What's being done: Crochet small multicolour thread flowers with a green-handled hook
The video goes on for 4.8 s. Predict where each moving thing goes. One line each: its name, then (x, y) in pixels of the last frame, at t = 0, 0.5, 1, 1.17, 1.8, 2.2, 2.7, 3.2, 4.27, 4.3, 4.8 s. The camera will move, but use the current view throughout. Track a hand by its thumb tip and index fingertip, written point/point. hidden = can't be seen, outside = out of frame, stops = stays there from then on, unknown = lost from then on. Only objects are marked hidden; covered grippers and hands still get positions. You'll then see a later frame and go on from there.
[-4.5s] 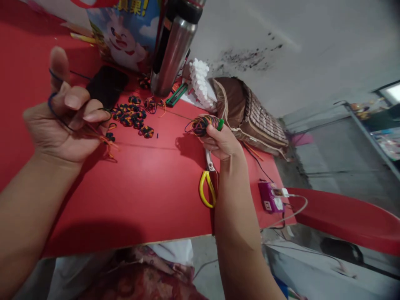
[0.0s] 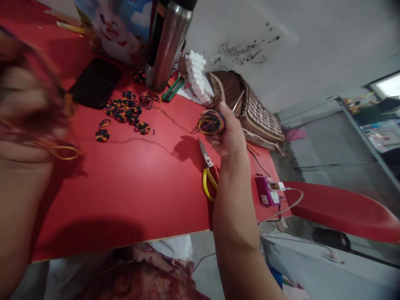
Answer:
green-handled crochet hook: hidden hidden (223, 100) (217, 92) (212, 129) (210, 125) (200, 126) (314, 211) (188, 133) (200, 127) (188, 129)
ball of multicolour thread: (211, 123) (212, 121) (201, 112) (199, 105) (196, 110) stops
right hand: (214, 99)/(203, 118) (220, 94)/(203, 115) (204, 88)/(206, 108) (197, 83)/(205, 100) (209, 136)/(207, 133) (203, 132)/(203, 130) (198, 132)/(202, 131) (272, 205)/(277, 210) (162, 139)/(174, 143) (172, 130)/(182, 135) unknown

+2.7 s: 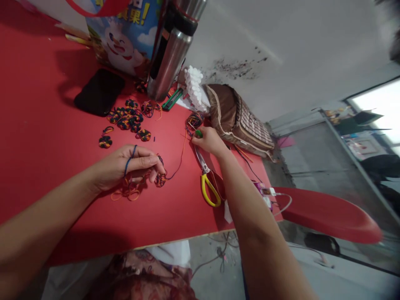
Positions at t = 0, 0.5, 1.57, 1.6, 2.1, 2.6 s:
green-handled crochet hook: (198, 133) (301, 214) (188, 141) (199, 136) (188, 138) (175, 140)
left hand: (166, 159)/(162, 173) (173, 163)/(168, 174) (142, 134)/(149, 144) (142, 134)/(147, 141) (110, 122)/(120, 118) (144, 136)/(151, 139)
right hand: (195, 139)/(200, 138) (264, 209)/(269, 214) (164, 146)/(174, 150) (174, 139)/(182, 143) unknown

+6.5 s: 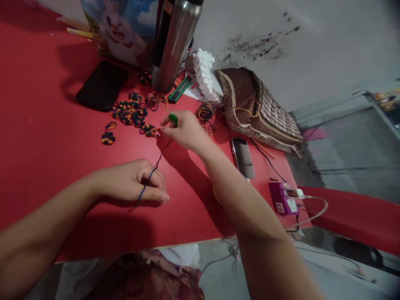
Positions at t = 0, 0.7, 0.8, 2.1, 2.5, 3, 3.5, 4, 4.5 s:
green-handled crochet hook: (173, 120) (267, 212) (278, 211) (174, 149) (216, 133) (178, 144) (246, 127) (173, 149) (268, 244)
left hand: (172, 201)/(156, 208) (176, 200)/(161, 202) (177, 197)/(163, 199) (150, 113)/(175, 126) (133, 99)/(172, 120) (92, 82)/(163, 107) (106, 89)/(155, 102) (106, 87)/(151, 103) (105, 86)/(156, 103)
right hand: (164, 130)/(162, 129) (236, 221)/(260, 241) (237, 222)/(251, 239) (137, 157)/(139, 149) (188, 128)/(188, 133) (155, 136)/(162, 154) (221, 114)/(222, 113) (168, 157)/(168, 156) (246, 247)/(271, 268)

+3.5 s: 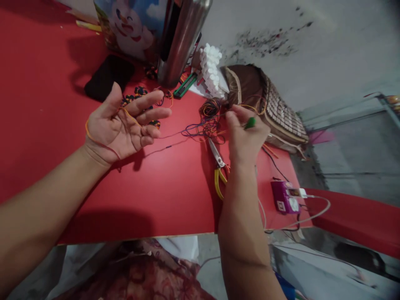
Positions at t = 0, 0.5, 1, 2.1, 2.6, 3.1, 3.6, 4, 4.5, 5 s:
green-handled crochet hook: (251, 123) (177, 144) (267, 238) (264, 123) (202, 137) (180, 133) (179, 132) (174, 143) (161, 141) (171, 145)
small multicolour crocheted flower: (152, 124) (152, 124) (152, 124) (152, 124) (152, 124) (152, 124) (167, 135) (159, 150) (155, 148) (166, 148)
left hand: (113, 81)/(160, 96) (114, 79)/(157, 96) (112, 78)/(161, 96) (92, 79)/(128, 126) (190, 148)/(180, 169) (184, 183)/(177, 199) (185, 188)/(173, 200) (182, 191)/(171, 203) (181, 198)/(174, 203) (183, 194)/(184, 195)
right hand: (226, 109)/(227, 109) (171, 151)/(171, 150) (245, 240)/(269, 260) (242, 100)/(238, 127) (170, 125)/(180, 139) (163, 127)/(160, 114) (163, 135)/(168, 117) (154, 145)/(161, 141) (156, 146)/(153, 148) (163, 155)/(172, 152)

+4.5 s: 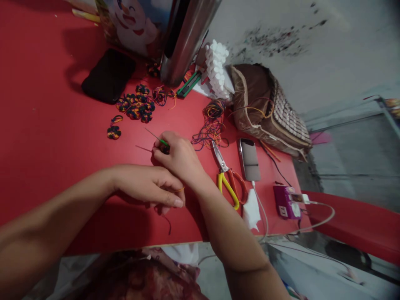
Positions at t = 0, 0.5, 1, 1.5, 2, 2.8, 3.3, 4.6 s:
green-handled crochet hook: (163, 143) (174, 148) (208, 128) (196, 133) (205, 130) (201, 130) (198, 133) (206, 130)
small multicolour crocheted flower: (157, 151) (169, 151) (183, 131) (173, 135) (166, 130) stops
left hand: (185, 207)/(177, 210) (187, 203)/(187, 202) (177, 136)/(171, 140) (177, 143)/(168, 135) (170, 140)/(160, 132) (175, 137)/(166, 135) (171, 132)/(160, 131) (167, 136)/(162, 133)
right hand: (158, 149)/(155, 151) (165, 158)/(175, 156) (181, 119)/(185, 127) (166, 119)/(178, 131) (179, 113)/(190, 133) (170, 127)/(179, 133) (167, 137)/(178, 141) (173, 125)/(180, 119)

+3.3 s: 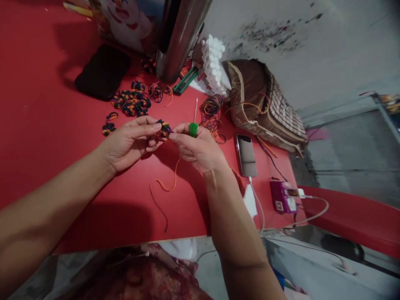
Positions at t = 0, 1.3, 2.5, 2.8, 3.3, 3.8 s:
green-handled crochet hook: (193, 128) (202, 126) (156, 120) (163, 109) (173, 114) (147, 104)
small multicolour crocheted flower: (163, 131) (164, 128) (133, 131) (136, 127) stops
small dark crocheted flower: (142, 111) (142, 111) (142, 111) (147, 115) (155, 119) hidden
right hand: (162, 132)/(173, 137) (168, 121)/(176, 115) (136, 125)/(147, 130) (146, 117)/(151, 115) (154, 121)/(158, 117) (143, 114)/(140, 113)

